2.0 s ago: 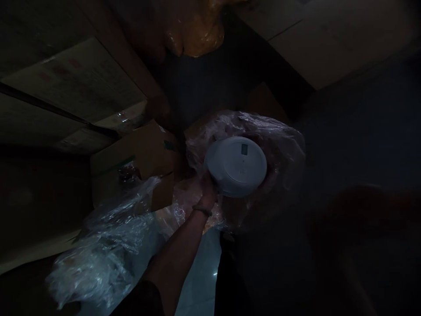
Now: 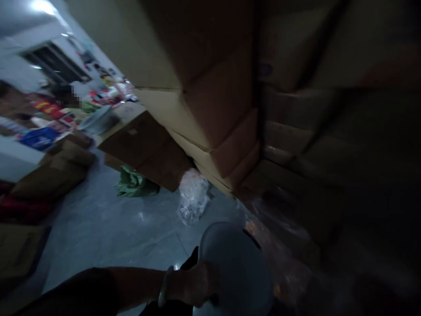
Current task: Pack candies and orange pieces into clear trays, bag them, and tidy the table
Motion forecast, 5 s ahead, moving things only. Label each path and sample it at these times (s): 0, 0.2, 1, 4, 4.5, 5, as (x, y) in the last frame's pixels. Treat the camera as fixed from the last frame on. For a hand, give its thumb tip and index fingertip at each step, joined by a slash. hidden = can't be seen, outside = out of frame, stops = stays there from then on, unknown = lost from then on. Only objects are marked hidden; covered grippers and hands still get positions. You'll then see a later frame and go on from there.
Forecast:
light blue basin with dark handles: (235, 270) (166, 213) outside (118, 117) stops
plain pale blue basin: (99, 121) (99, 121) (99, 121) hidden hidden (95, 185)
pile of red wrapped candies: hidden hidden (18, 95) hidden hidden (81, 182)
left hand: (213, 301)/(212, 298) (150, 234)/(145, 240) outside unknown

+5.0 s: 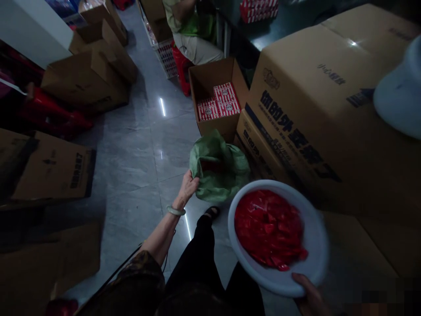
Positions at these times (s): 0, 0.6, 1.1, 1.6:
plain pale blue basin: (278, 235) (266, 192) (237, 164) (217, 145)
green woven sack: (219, 169) (210, 164) (203, 152) (208, 150)
pile of red wrapped candies: (268, 228) (257, 190) hidden hidden
left hand: (197, 180)/(201, 172) (188, 175)/(195, 165) (189, 170)/(196, 155) (180, 159)/(180, 147)
right hand: (293, 269)/(293, 255) (277, 221)/(284, 215) unknown

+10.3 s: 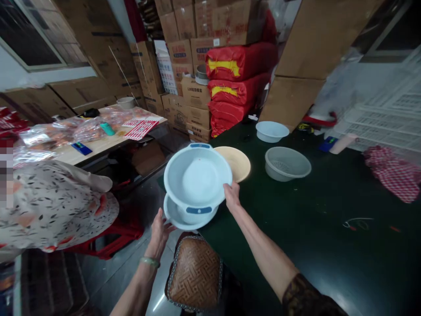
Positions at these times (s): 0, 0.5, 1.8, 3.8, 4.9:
light blue basin with dark handles: (198, 177) (230, 167) (237, 216) outside (290, 300)
plain pale blue basin: (187, 213) (191, 204) (172, 196) (204, 176) (172, 177)
beige plastic basin: (234, 164) (234, 164) (226, 214) (221, 231) (221, 231)
left hand: (162, 210)/(164, 211) (183, 221)/(185, 222) (164, 217)/(162, 212) (187, 202)/(189, 196) (165, 201)/(163, 197)
right hand: (225, 186)/(223, 183) (238, 176)/(244, 177) (246, 241)/(250, 242) outside outside

